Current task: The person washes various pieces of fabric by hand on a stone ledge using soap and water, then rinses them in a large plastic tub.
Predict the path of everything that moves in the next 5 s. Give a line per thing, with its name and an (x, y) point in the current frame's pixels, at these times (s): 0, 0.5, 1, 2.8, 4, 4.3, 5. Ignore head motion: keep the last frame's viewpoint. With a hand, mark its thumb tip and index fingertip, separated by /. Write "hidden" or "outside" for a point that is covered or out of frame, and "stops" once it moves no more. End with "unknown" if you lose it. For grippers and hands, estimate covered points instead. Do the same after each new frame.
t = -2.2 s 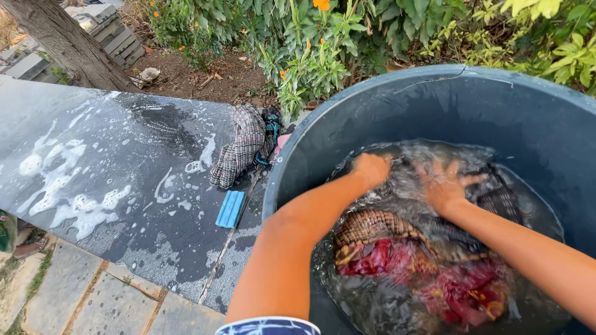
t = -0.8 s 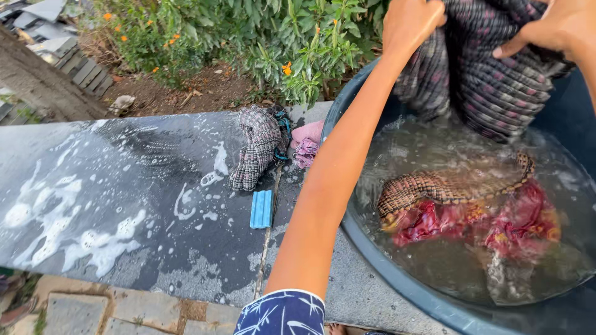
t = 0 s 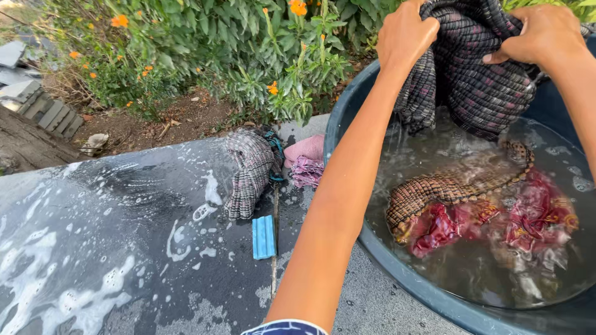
dark woven mat with pink stripes: (470, 67) (465, 70) (476, 69) (200, 145) (195, 194) stops
light grey checked mat: (249, 171) (249, 171) (249, 171) (249, 171) (249, 171) (249, 171) (317, 152)
black and teal cloth: (273, 152) (273, 152) (273, 152) (273, 152) (273, 152) (273, 152) (332, 186)
pink cloth: (305, 149) (305, 149) (305, 149) (305, 149) (305, 149) (334, 141) (366, 148)
purple patterned cloth: (307, 171) (307, 171) (307, 171) (307, 171) (307, 171) (307, 171) (367, 182)
left hand: (425, 31)/outside (418, 38)/(419, 3) (450, 25)/(438, 22) (168, 111)/(149, 95) (256, 178)/(238, 163) (255, 170)/(243, 158) (330, 157)/(320, 136)
right hand: (489, 62)/(517, 18) (485, 67)/(512, 22) (502, 61)/(530, 9) unknown

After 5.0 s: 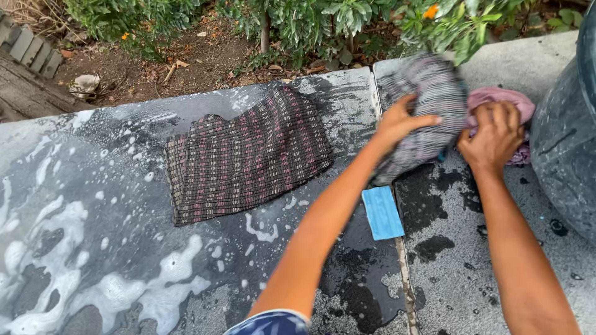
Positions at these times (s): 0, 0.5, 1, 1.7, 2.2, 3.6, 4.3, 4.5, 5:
dark woven mat with pink stripes: (251, 156) (251, 156) (251, 156) (262, 161) (257, 160) (254, 153) (201, 174) (228, 173) (255, 182)
light grey checked mat: (424, 112) (431, 93) (414, 107) (386, 160) stops
black and teal cloth: (440, 154) (467, 109) (445, 142) stops
pink cloth: (500, 107) (507, 113) (476, 154) hidden hidden hidden hidden hidden hidden
purple patterned cloth: (520, 152) (532, 154) (522, 169) hidden hidden hidden hidden hidden hidden
left hand: (434, 118)/(408, 92) (433, 91)/(420, 66) (390, 123)/(390, 109) (241, 169)/(232, 149) (227, 155)/(202, 148) (230, 142)/(228, 130) (169, 176)/(160, 165) (176, 177)/(164, 167) (236, 180)/(228, 157)
right hand: (472, 130)/(480, 117) (492, 128)/(495, 125) (454, 179)/(466, 169) (243, 180)/(253, 155) (245, 179)/(254, 154) (255, 157)/(264, 137) (247, 159)/(230, 140) (319, 168)/(306, 148) (306, 186)/(319, 164)

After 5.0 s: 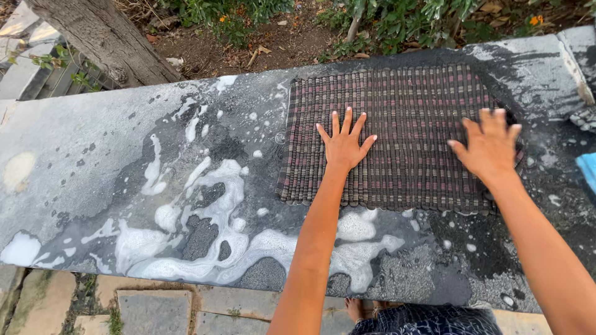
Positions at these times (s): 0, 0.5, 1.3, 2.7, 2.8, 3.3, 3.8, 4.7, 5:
dark woven mat with pink stripes: (396, 140) (396, 139) (406, 131) stops
blue soap bar: (589, 170) (589, 170) (589, 170) (589, 170) (581, 162) (458, 144) (537, 137) (352, 155) (358, 141)
left hand: (375, 137)/(363, 113) (403, 130)/(384, 104) (432, 119)/(421, 94) (429, 158)/(406, 127) (429, 159)/(407, 127) (404, 143)/(403, 127) (379, 152)/(378, 134) (302, 113)/(313, 112) (295, 113)/(303, 113)
right hand: (454, 145)/(470, 122) (500, 89)/(510, 80) (453, 109)/(469, 87) (546, 150)/(561, 140) (562, 161)/(575, 149) (449, 150)/(449, 134) (505, 146)/(516, 134) (348, 168)/(348, 154) (355, 158)/(350, 145)

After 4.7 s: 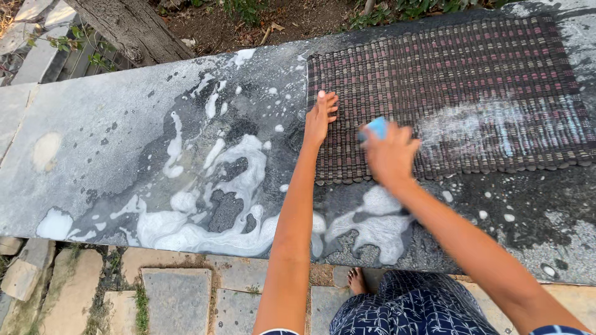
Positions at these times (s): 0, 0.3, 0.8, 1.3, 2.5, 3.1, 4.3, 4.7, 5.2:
blue soap bar: (375, 130) (384, 116) (329, 132) (317, 144) (516, 67) (514, 28) (439, 25) (357, 63) (331, 87)
left hand: (323, 88)/(333, 88) (316, 89)/(323, 90) (287, 99)/(297, 89) (303, 83)/(301, 85) (383, 90)/(355, 83) (411, 73)/(396, 58) (354, 83)/(342, 71) (339, 78)/(324, 66) (294, 73)/(286, 65)
right hand: (370, 144)/(370, 131) (377, 135)/(372, 121) (328, 144)/(319, 132) (316, 156)/(311, 143) (496, 79)/(502, 67) (494, 40)/(499, 31) (424, 39)/(424, 29) (355, 81)/(348, 70) (331, 99)/(320, 90)

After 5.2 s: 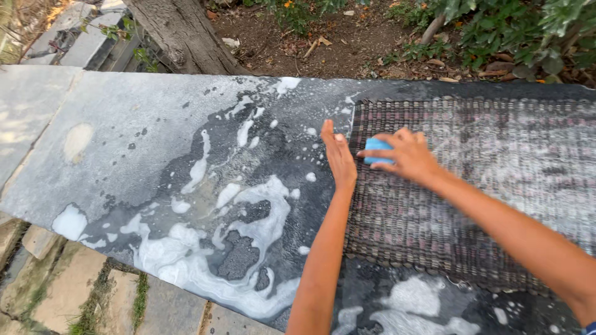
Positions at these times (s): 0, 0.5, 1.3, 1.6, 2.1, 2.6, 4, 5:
dark woven mat with pink stripes: (489, 191) (489, 191) (489, 191) (489, 191) (489, 191) (489, 191) (538, 88) (451, 201)
blue soap bar: (378, 151) (357, 121) (394, 144) (375, 119) (364, 112) outside hidden outside
left hand: (342, 134)/(332, 118) (330, 134)/(318, 120) (352, 149)/(348, 138) (353, 150)/(344, 136) (388, 158)/(371, 132) (390, 148)/(370, 127) (325, 47)/(321, 32) (351, 235)/(345, 221)
right hand: (375, 162)/(364, 150) (351, 132)/(346, 120) (382, 160)/(380, 140) (365, 135)/(362, 123) (362, 123)/(356, 112) outside outside (592, 265)/(592, 242)

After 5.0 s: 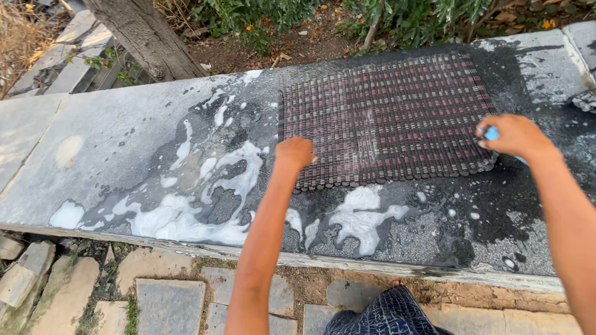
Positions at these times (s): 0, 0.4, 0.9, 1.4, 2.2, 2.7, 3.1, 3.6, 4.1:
blue soap bar: (492, 134) (380, 141) (482, 121) (472, 113) (441, 90) (457, 58) (369, 86) (426, 72) (373, 62)
left hand: (315, 160)/(310, 153) (365, 130)/(357, 113) (359, 125)/(354, 109) (352, 122)/(349, 112) (360, 101)/(356, 94) (361, 98)/(350, 87) (356, 97)/(348, 84) (358, 92)/(350, 80) (313, 97)/(305, 89)
right hand: (483, 146)/(481, 131) (364, 152)/(364, 136) (466, 124)/(473, 113) (458, 117)/(463, 104) (430, 97)/(431, 88) (445, 65)/(448, 56) (365, 94)/(358, 83) (417, 79)/(420, 67) (362, 70)/(365, 55)

